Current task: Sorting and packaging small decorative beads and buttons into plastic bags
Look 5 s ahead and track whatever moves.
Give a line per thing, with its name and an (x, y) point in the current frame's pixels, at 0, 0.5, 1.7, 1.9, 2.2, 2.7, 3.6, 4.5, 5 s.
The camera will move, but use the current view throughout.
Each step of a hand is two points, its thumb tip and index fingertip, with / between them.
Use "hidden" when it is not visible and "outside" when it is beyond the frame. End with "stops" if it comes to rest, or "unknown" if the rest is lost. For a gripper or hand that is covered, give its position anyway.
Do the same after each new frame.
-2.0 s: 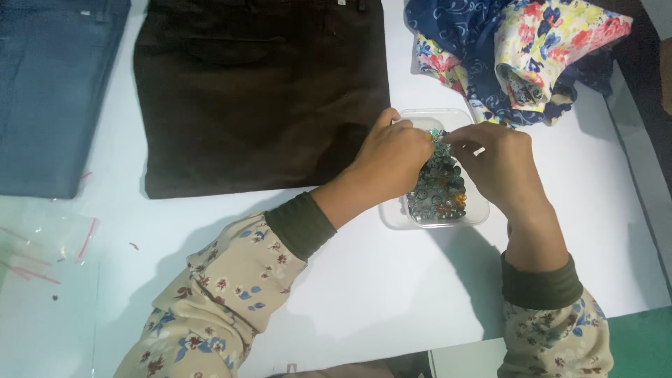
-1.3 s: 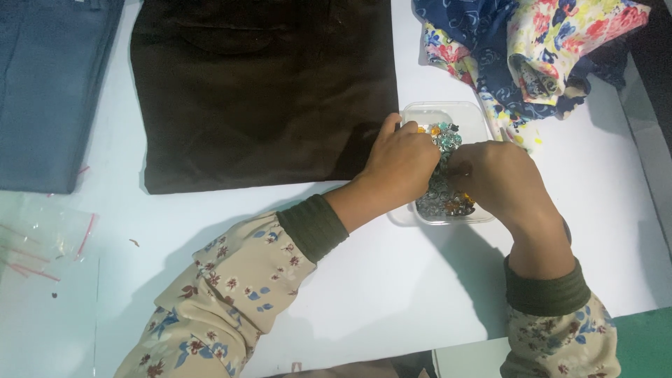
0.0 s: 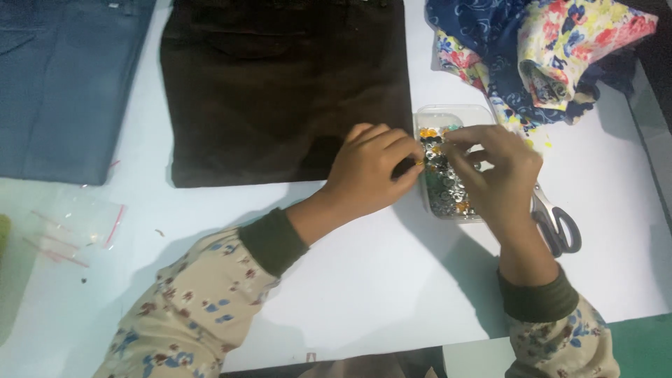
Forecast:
orange bead: (422, 162) (297, 200) (277, 198) stops
orange bead: hidden (312, 207) (289, 199) stops
left hand: (414, 168)/(415, 158) (285, 206)/(286, 203) (275, 204)/(273, 196) (312, 204)/(314, 192) (426, 163)/(431, 151) (432, 132)/(436, 135) (435, 141)/(436, 141) (435, 138)/(445, 131) (418, 146)/(420, 141)
right hand: (445, 143)/(448, 133) (310, 210)/(304, 206) (293, 197)/(287, 190) (376, 142)/(369, 131) (448, 125)/(440, 117) (449, 135)/(445, 134) (455, 147)/(445, 140) (439, 154)/(449, 145) (435, 128)/(441, 117)

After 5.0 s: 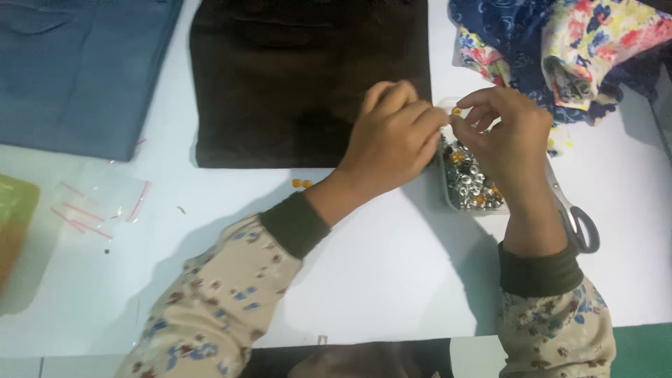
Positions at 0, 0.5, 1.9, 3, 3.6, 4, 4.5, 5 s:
orange bead: (457, 110) (329, 188) (313, 192) (306, 191) stops
left hand: (438, 131)/(441, 125) (285, 188)/(287, 184) (295, 202)/(289, 198) (452, 150)/(452, 152) (454, 144)/(453, 146) (450, 142)/(456, 150) (456, 143)/(462, 147) (463, 140)/(470, 138)
right hand: (454, 117)/(461, 105) (330, 191)/(328, 183) (317, 190)/(315, 184) (482, 130)/(477, 127) (481, 134)/(478, 130) (486, 143)/(483, 138) (484, 153)/(493, 158) (510, 129)/(493, 129)

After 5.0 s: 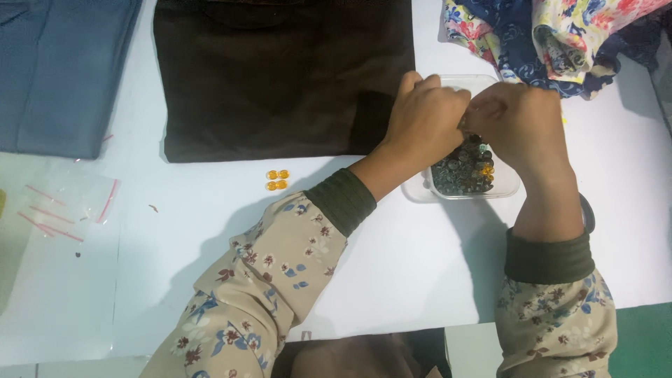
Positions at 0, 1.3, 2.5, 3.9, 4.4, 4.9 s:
orange bead: hidden (261, 189) (275, 191) stops
left hand: (447, 123)/(453, 120) (249, 195)/(250, 188) (253, 198)/(256, 194) (444, 136)/(452, 152) (437, 135)/(449, 152) (449, 136)/(458, 150)
right hand: (494, 109)/(477, 110) (294, 193)/(287, 187) (283, 209)/(284, 207) (499, 169)/(492, 166) (494, 166)/(489, 173) (500, 160)/(500, 173)

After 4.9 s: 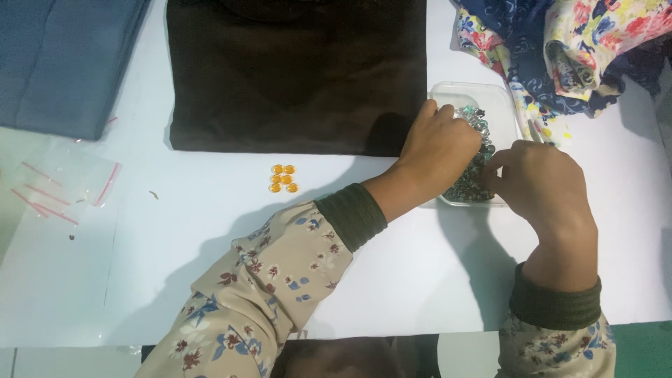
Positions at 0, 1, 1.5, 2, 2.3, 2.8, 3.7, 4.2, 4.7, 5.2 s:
small clear zip bag: hidden (77, 172) (77, 172) (77, 172) (68, 179) (52, 190) outside (174, 140) (248, 141) (252, 141)
orange bead: hidden (251, 186) (269, 199) stops
orange bead: hidden (318, 203) (289, 195) (281, 194) stops
left hand: (449, 144)/(457, 159) (248, 193)/(245, 176) (264, 208)/(262, 186) (208, 184)/(197, 163) (75, 188)/(64, 179) (18, 216)/outside outside (90, 120)/(110, 126) (205, 117)/(209, 117) (217, 130)/(218, 126)
right hand: (497, 171)/(497, 184) (325, 205)/(317, 198) (296, 200)/(293, 194) (259, 217)/(257, 228) (116, 273)/(109, 275) (56, 207)/(34, 179) outside (174, 130)/(180, 145) (248, 123)/(249, 129) (245, 129)/(248, 131)

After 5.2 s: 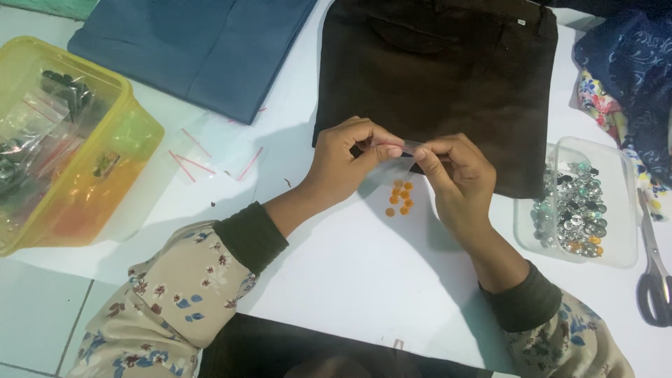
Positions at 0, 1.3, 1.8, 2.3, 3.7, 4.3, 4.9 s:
small clear zip bag: (404, 160) (403, 170) (409, 167) (400, 175) (402, 168) (398, 175) (389, 168)
left hand: (401, 147)/(401, 144) (413, 172)/(394, 174) (412, 166)/(405, 164) (419, 197)/(383, 180) (419, 183)/(394, 176) (416, 198)/(403, 174) (404, 192)/(405, 149)
right hand: (418, 150)/(417, 152) (411, 165)/(410, 162) (416, 161)/(417, 153) (404, 179)/(410, 171) (411, 172)/(414, 169) (409, 176)/(410, 181) (405, 188)/(402, 189)

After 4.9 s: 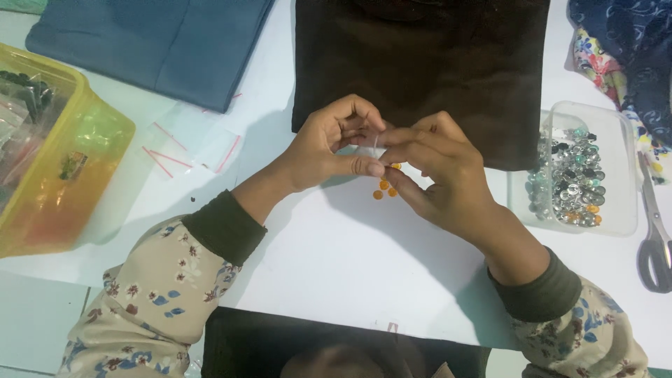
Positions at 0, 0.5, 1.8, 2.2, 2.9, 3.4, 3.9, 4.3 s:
small clear zip bag: (370, 146) (361, 145) (350, 139) (368, 155) (364, 150) (360, 143) (376, 169) (365, 150)
orange bead: (393, 192) (393, 192) (393, 192) (393, 192) (393, 192) (389, 192) (393, 170) hidden
left hand: (383, 170)/(383, 124) (378, 176)/(381, 126) (370, 164)/(362, 120) (384, 176)/(380, 129) (381, 172)/(374, 133) (376, 163)/(366, 126) (391, 189)/(385, 152) (382, 169)/(372, 133)
right hand: (385, 166)/(380, 167) (378, 166)/(370, 159) (376, 200)/(368, 198) (382, 195)/(377, 188) (396, 174)/(392, 171) (395, 200)/(388, 193) (393, 173)/(398, 161) (398, 162)/(400, 157)

